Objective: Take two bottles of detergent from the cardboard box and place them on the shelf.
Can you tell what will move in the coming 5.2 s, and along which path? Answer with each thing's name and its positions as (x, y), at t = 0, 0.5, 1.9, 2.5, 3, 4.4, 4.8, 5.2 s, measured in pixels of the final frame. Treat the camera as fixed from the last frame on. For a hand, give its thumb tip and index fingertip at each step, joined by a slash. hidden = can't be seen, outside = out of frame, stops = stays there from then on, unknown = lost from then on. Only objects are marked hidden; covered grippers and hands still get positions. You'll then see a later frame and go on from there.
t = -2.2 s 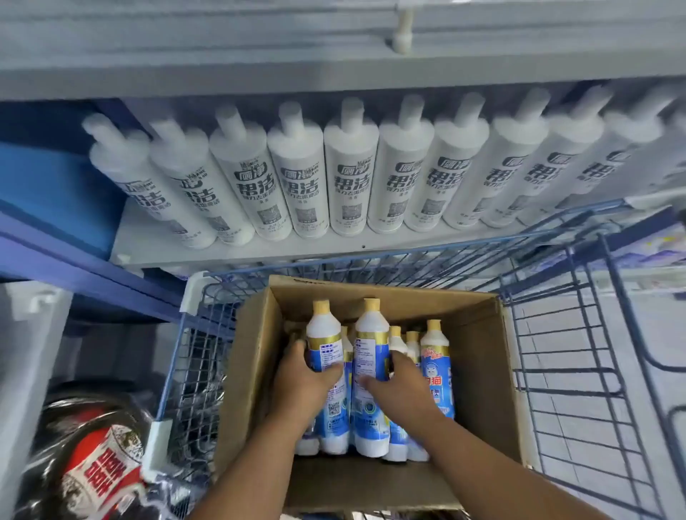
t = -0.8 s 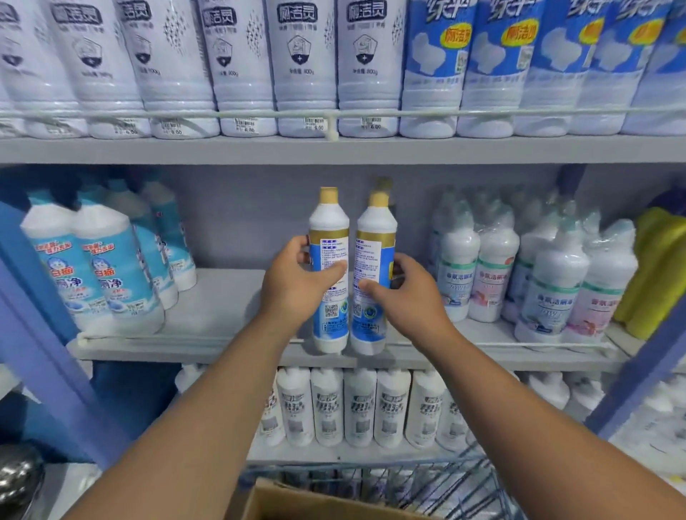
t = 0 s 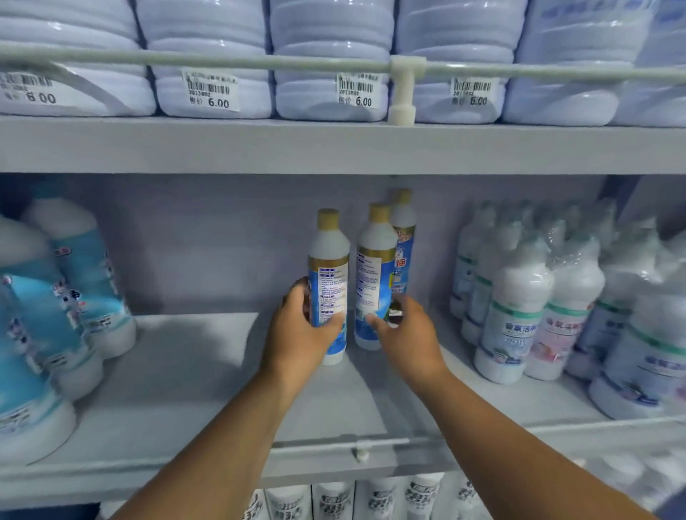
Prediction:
blue-label detergent bottle with yellow cap: (328, 287) (325, 265) (328, 253) (327, 253) (327, 252) (325, 250) (325, 250) (325, 256)
blue-label detergent bottle with yellow cap: (375, 277) (365, 264) (362, 251) stops
left hand: (341, 317)/(324, 289) (336, 303)/(326, 279) (340, 307)/(324, 292) (334, 308)/(325, 289) (338, 305)/(326, 287) (336, 302)/(322, 288) (343, 303)/(323, 293) (342, 350)/(312, 335)
right hand: (368, 316)/(380, 293) (355, 307)/(367, 284) (348, 303)/(371, 288) (354, 299)/(366, 289) (377, 293)/(394, 292) (381, 295)/(390, 279) (377, 299)/(389, 287) (374, 356)/(397, 329)

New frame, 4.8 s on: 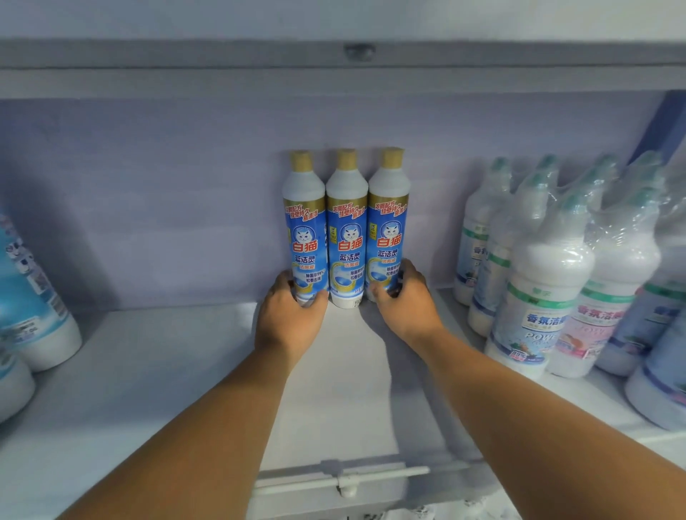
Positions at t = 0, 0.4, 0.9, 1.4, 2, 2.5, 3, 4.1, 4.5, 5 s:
blue-label detergent bottle with yellow cap: (386, 223) (397, 173) stops
blue-label detergent bottle with yellow cap: hidden hidden outside outside outside outside outside outside outside (326, 285)
blue-label detergent bottle with yellow cap: hidden hidden outside outside outside outside outside outside outside (415, 293)
left hand: (328, 291)/(305, 279) (325, 351)/(291, 331) outside outside outside outside outside outside outside (364, 317)/(322, 294)
right hand: (369, 284)/(383, 270) (364, 358)/(392, 321) outside outside outside outside outside outside outside/(514, 511) (401, 332)/(424, 303)

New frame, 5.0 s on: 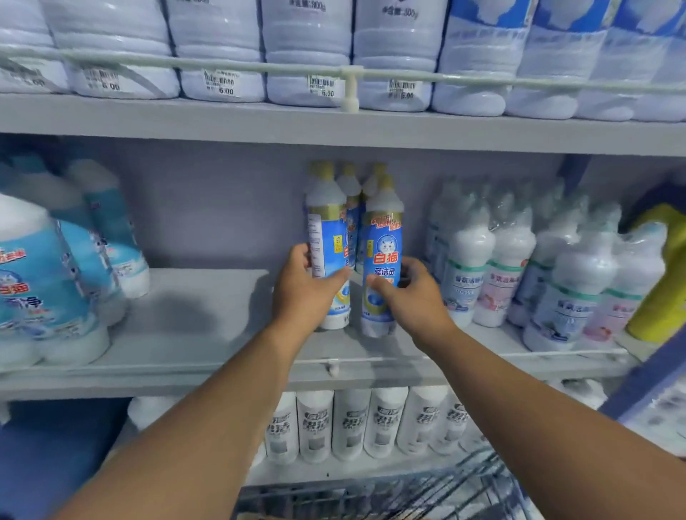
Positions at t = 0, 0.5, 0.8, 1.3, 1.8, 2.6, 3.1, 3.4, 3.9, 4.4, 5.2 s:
blue-label detergent bottle with yellow cap: (328, 244) (349, 236) stops
blue-label detergent bottle with yellow cap: (382, 255) (389, 237) (381, 231) stops
left hand: (349, 264)/(325, 251) (362, 265)/(345, 243) (361, 263)/(342, 248) (351, 275)/(338, 264) (351, 276)/(342, 264) (350, 274)/(340, 263) (352, 273)/(340, 262) (339, 306)/(321, 290) (349, 442)/(329, 397) outside outside
right hand: (371, 277)/(389, 264) (374, 262)/(391, 250) (367, 261)/(380, 241) (362, 276)/(376, 259) (364, 274)/(379, 263) (363, 272)/(376, 261) (360, 279)/(374, 267) (375, 291)/(391, 283) (412, 441)/(424, 386) outside outside

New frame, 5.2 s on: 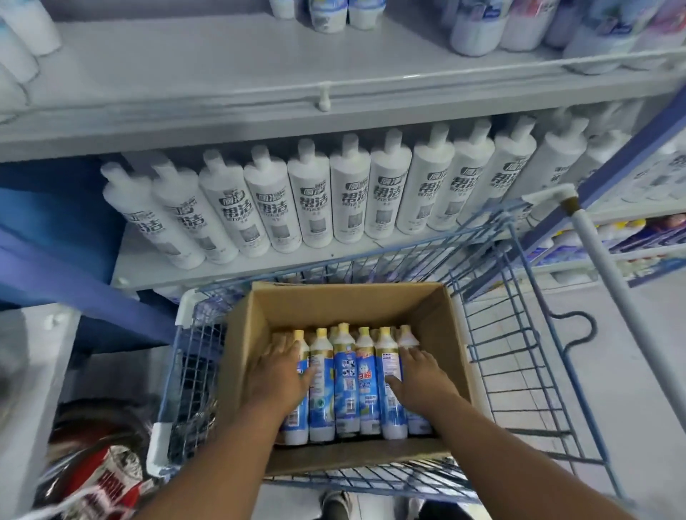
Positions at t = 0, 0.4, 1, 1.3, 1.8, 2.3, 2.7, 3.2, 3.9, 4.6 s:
blue-label detergent bottle with yellow cap: (297, 388) (297, 388) (296, 387) (296, 386) (296, 387) (306, 381) (305, 380) (338, 342) outside outside
blue-label detergent bottle with yellow cap: (390, 383) (390, 383) (387, 381) (387, 381) (387, 382) (376, 375) (375, 374) (411, 331) outside outside
left hand: (314, 360)/(298, 330) (310, 384)/(290, 360) (311, 389)/(295, 381) (311, 387)/(293, 380) (311, 386)/(294, 380) (321, 382)/(303, 371) (321, 381)/(300, 372) (357, 337)/(330, 334) outside outside
right hand: (387, 372)/(403, 344) (380, 386)/(394, 365) (377, 375)/(400, 370) (377, 374)/(402, 370) (377, 376)/(398, 370) (369, 379)/(384, 364) (365, 376)/(373, 363) (388, 334)/(399, 313) outside outside

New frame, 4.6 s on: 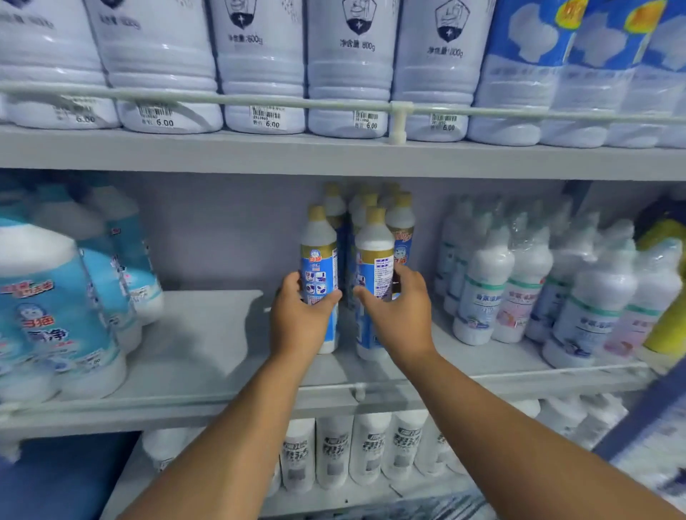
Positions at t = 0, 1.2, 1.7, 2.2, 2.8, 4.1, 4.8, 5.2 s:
blue-label detergent bottle with yellow cap: (318, 279) (331, 254) (332, 250) (333, 252) (336, 250) (330, 202) stops
blue-label detergent bottle with yellow cap: (374, 283) (369, 266) (369, 263) (371, 263) (370, 263) (339, 264) stops
left hand: (339, 291)/(313, 279) (335, 295)/(320, 286) (339, 297)/(327, 282) (334, 297)/(326, 282) (333, 289)/(331, 281) (352, 310)/(334, 294) (348, 309)/(328, 293) (334, 333)/(318, 317)
right hand: (359, 286)/(380, 266) (351, 310)/(370, 288) (351, 311)/(368, 285) (353, 309)/(369, 286) (355, 311)/(367, 287) (387, 292)/(395, 282) (386, 298)/(394, 294) (388, 336)/(404, 315)

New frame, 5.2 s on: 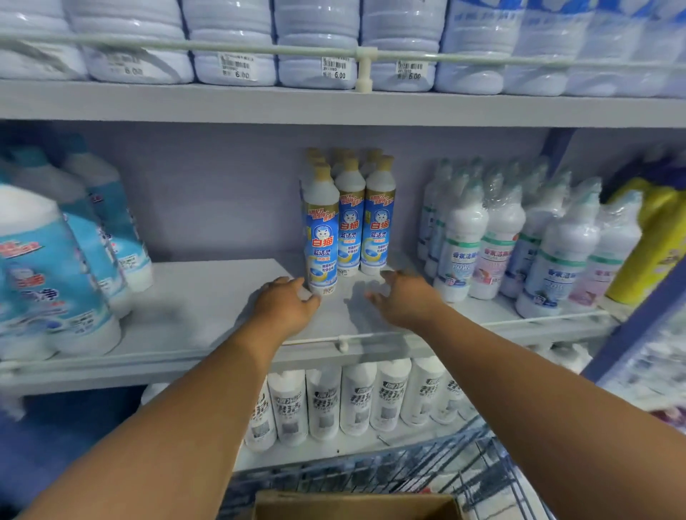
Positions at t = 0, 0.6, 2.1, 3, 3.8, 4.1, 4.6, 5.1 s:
blue-label detergent bottle with yellow cap: hidden outside outside outside outside outside (407, 343) (376, 237)
blue-label detergent bottle with yellow cap: hidden outside outside outside outside outside (441, 339) (413, 243)
left hand: (319, 292)/(304, 280) (371, 496)/(338, 441) outside outside outside (378, 512)/(344, 512) (403, 331)/(361, 320) (390, 253)/(354, 240)
right hand: (370, 293)/(386, 276) (427, 512)/(430, 447) outside outside outside outside/(450, 518) (414, 365)/(454, 346) (390, 261)/(425, 252)

